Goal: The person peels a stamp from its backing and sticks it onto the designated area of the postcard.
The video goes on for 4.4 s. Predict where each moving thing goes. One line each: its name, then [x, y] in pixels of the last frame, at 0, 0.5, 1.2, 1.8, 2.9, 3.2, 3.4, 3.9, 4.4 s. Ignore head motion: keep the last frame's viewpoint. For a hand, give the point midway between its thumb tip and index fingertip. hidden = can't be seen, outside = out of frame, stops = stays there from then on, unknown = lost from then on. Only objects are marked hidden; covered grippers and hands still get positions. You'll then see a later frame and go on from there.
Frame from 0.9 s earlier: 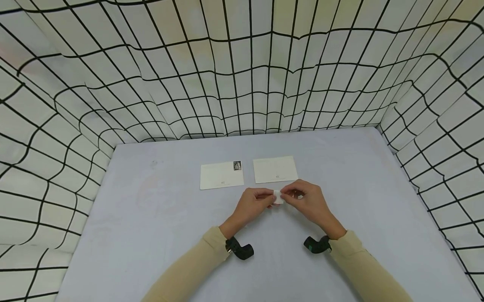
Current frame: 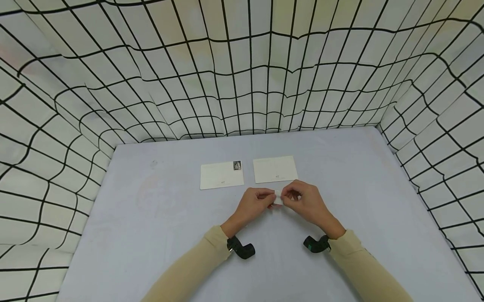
small white backing paper: hidden hidden [281, 199] [281, 213] [281, 219] stops
right hand: [274, 197] [275, 198] [276, 198] [274, 208] [278, 205] [275, 199] [273, 197] [270, 199] [272, 191]

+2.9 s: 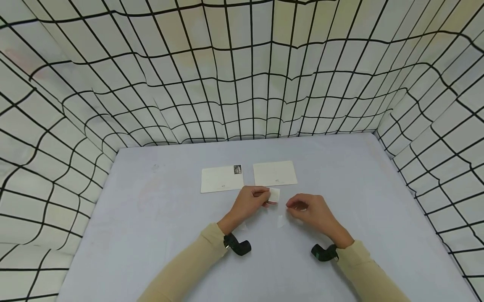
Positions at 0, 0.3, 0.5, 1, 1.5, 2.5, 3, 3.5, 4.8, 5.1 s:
small colorful postage stamp: [274, 195] [275, 196] [275, 196] [274, 197] [275, 193] [288, 168] stops
left hand: [262, 193] [262, 193] [262, 193] [264, 194] [262, 191] [260, 175] stops
right hand: [278, 208] [275, 202] [273, 199] [270, 201] [272, 194] [281, 166] [281, 161] stops

